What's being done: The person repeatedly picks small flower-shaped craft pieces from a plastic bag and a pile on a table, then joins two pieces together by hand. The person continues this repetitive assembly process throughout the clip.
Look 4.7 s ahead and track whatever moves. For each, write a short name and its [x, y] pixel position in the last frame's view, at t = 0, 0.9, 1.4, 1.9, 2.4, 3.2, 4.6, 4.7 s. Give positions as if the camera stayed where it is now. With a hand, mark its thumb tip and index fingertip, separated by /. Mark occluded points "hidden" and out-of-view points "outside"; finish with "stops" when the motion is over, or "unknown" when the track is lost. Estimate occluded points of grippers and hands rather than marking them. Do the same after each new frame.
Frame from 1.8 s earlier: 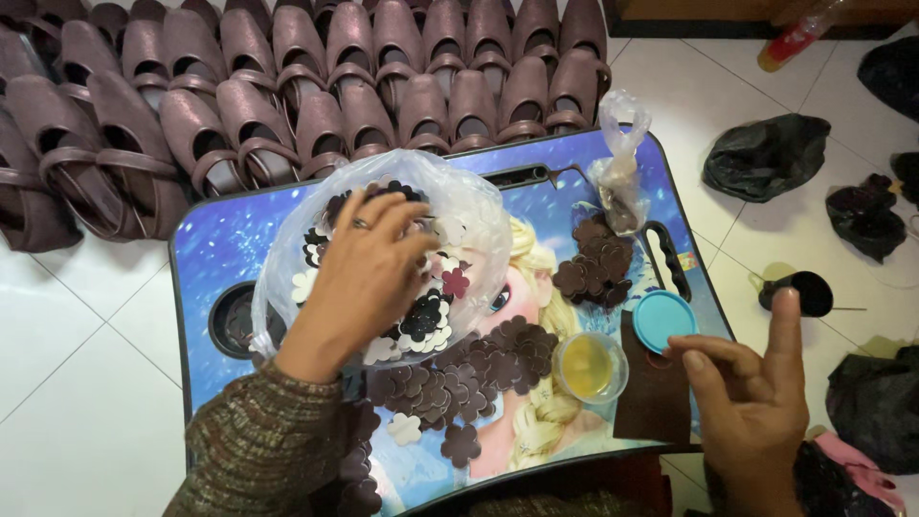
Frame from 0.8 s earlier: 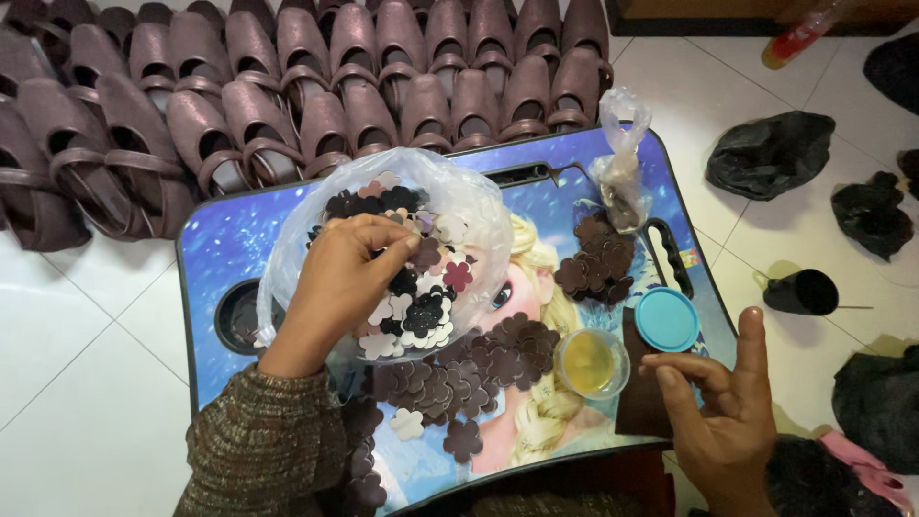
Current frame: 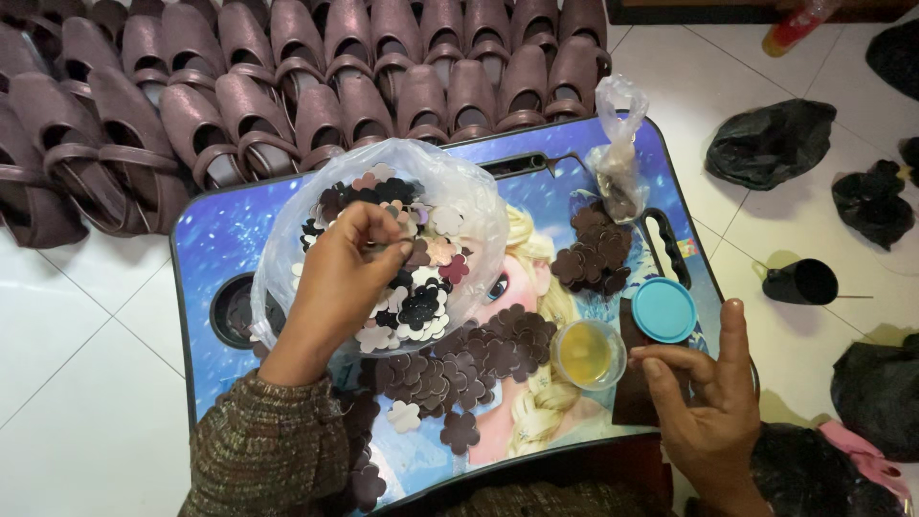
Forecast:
brown flower piece with white backing: [415, 254] [459, 284] [452, 293] [453, 301] [455, 305] [457, 312] [466, 302] [464, 302]
left hand: [404, 247]/[398, 235] [438, 300]/[452, 272] [437, 304]/[443, 279] [437, 304]/[451, 290] [446, 316]/[445, 303] [439, 316]/[442, 306] [355, 294]/[355, 283] [361, 298]/[358, 284]
right hand: [655, 366]/[739, 302] [476, 331]/[556, 228] [475, 307]/[504, 229] [471, 312]/[503, 233] [466, 320]/[520, 229] [475, 320]/[495, 242] [490, 310]/[515, 236] [488, 312]/[512, 238]

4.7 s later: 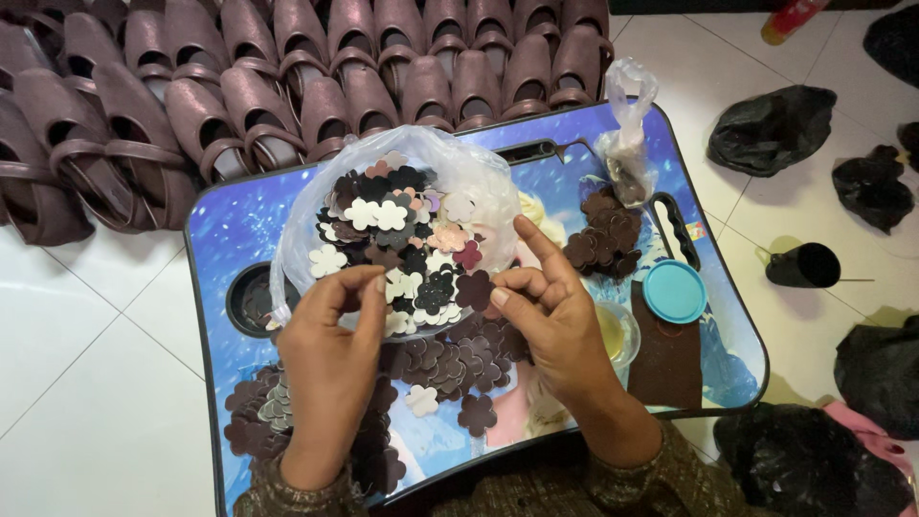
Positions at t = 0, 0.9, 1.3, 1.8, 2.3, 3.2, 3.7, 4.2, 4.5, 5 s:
brown flower piece with white backing: [475, 289] [452, 345] [458, 359] [481, 369] [475, 363] [486, 321] [484, 316] [362, 265] [356, 251] [393, 272]
left hand: [375, 285]/[371, 272] [431, 342]/[446, 311] [430, 358]/[451, 329] [490, 382]/[471, 341] [472, 370]/[469, 351] [456, 322]/[465, 289] [480, 316]/[477, 279] [387, 264]/[354, 251] [363, 270]/[339, 247] [395, 291]/[376, 277]
right hand: [500, 297]/[521, 224] [468, 352]/[499, 249] [481, 360]/[497, 262] [498, 369]/[508, 283] [528, 345]/[539, 270] [638, 282]/[678, 213] [592, 294]/[636, 212] [628, 293]/[686, 218] [626, 301]/[682, 228] [601, 311]/[656, 236]

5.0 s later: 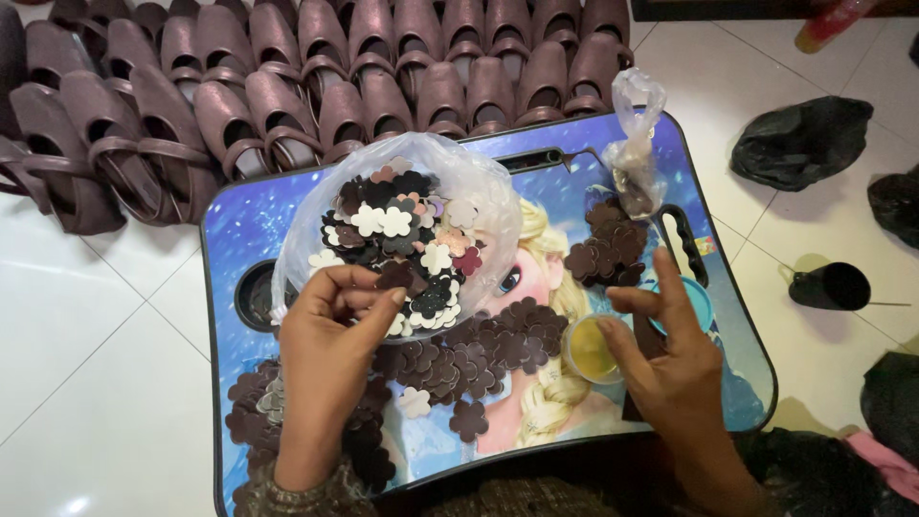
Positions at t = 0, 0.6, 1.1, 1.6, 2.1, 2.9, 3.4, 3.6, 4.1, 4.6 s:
brown flower piece with white backing: [395, 276] [380, 265] [408, 284] [411, 283] [404, 308] [428, 293] [442, 285] [444, 285] [393, 293] [390, 281]
left hand: [396, 294]/[379, 280] [363, 282]/[367, 269] [406, 304]/[355, 245] [410, 300]/[392, 263] [400, 322]/[363, 301] [380, 247]/[373, 233] [433, 290]/[421, 272] [446, 299]/[434, 269] [416, 283]/[375, 223] [402, 279]/[370, 236]
right hand: [603, 324]/[662, 250] [641, 347]/[675, 295] [627, 343]/[665, 289] [625, 344]/[657, 291] [630, 343]/[661, 292] [637, 339]/[671, 290] [637, 338]/[668, 292] [641, 343]/[674, 293] [630, 345]/[661, 295] [586, 381]/[600, 339]

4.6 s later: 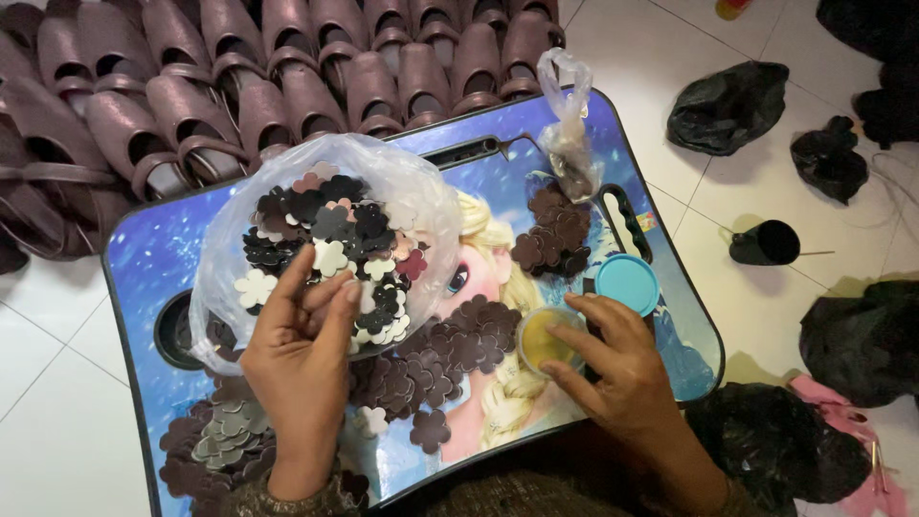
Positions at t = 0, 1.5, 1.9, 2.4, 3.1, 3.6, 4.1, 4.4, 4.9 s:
brown flower piece with white backing: [337, 292] [380, 294] [455, 355] [465, 365] [490, 419] [559, 349] [561, 352] [536, 364] [505, 392]
left hand: [350, 289]/[310, 247] [363, 308]/[351, 268] [434, 367]/[415, 317] [444, 375]/[424, 321] [469, 415]/[455, 354] [452, 353]/[442, 335] [379, 373]/[373, 359] [425, 410]/[406, 397] [447, 439]/[416, 395]
right hand: [549, 366]/[558, 322] [568, 432]/[571, 409] [519, 389]/[485, 367] [504, 387]/[474, 366] [515, 424]/[513, 404] [584, 361]/[625, 301] [587, 360]/[623, 301] [564, 370]/[593, 312] [534, 392]/[550, 332]

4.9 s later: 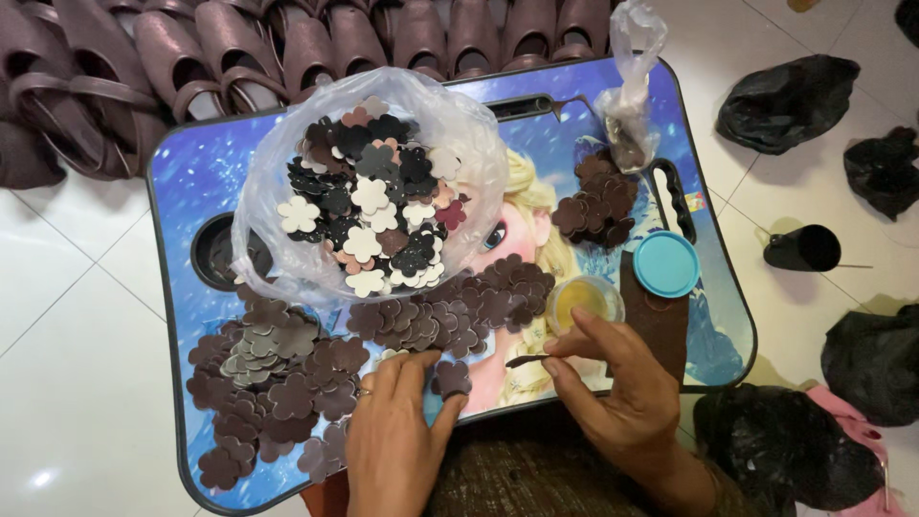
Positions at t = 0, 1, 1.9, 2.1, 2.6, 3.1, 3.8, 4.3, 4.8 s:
brown flower piece with white backing: [527, 359] [514, 361] [500, 366] [499, 366] [491, 360] [489, 359] [497, 363] stops
dark brown flower piece: [451, 378] [488, 352] [492, 366] [493, 368] [488, 363] [489, 362] [496, 366] stops
left hand: [458, 401]/[433, 355] [455, 351]/[493, 338] [458, 357]/[506, 358] [456, 358]/[505, 352] [482, 369]/[499, 347] [482, 367]/[494, 337] [488, 376]/[473, 331] [487, 374]/[471, 330] [477, 372]/[467, 328]
right hand: [555, 363]/[583, 304] [537, 360]/[555, 272] [520, 363]/[536, 276] [520, 363]/[534, 279] [516, 362]/[534, 282] [513, 361]/[532, 278] [514, 373]/[529, 283] stops

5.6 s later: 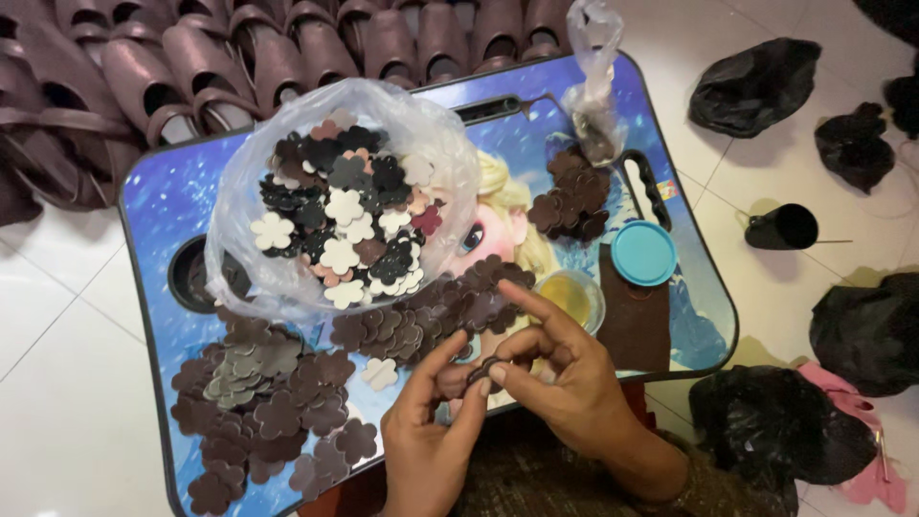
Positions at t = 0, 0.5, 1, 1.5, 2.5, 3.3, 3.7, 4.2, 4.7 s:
brown flower piece with white backing: [484, 369] [499, 377] [585, 233] [588, 191] hidden hidden hidden hidden hidden
dark brown flower piece: [484, 372] [499, 378] [585, 235] [588, 193] hidden hidden hidden hidden hidden
left hand: [482, 387]/[459, 337] [485, 391]/[476, 360] [407, 321]/[393, 297] [333, 258]/[309, 238] [350, 279]/[327, 255] [345, 288]/[334, 272] [343, 265]/[331, 238] [358, 224]/[334, 187] [321, 228]/[327, 206]
right hand: [499, 376]/[506, 288] [507, 392]/[516, 296] [597, 241]/[631, 146] [588, 212]/[635, 118] [621, 269]/[665, 198] [613, 280]/[651, 213] [615, 278]/[657, 212] [669, 272]/[698, 228] [661, 273]/[693, 231]

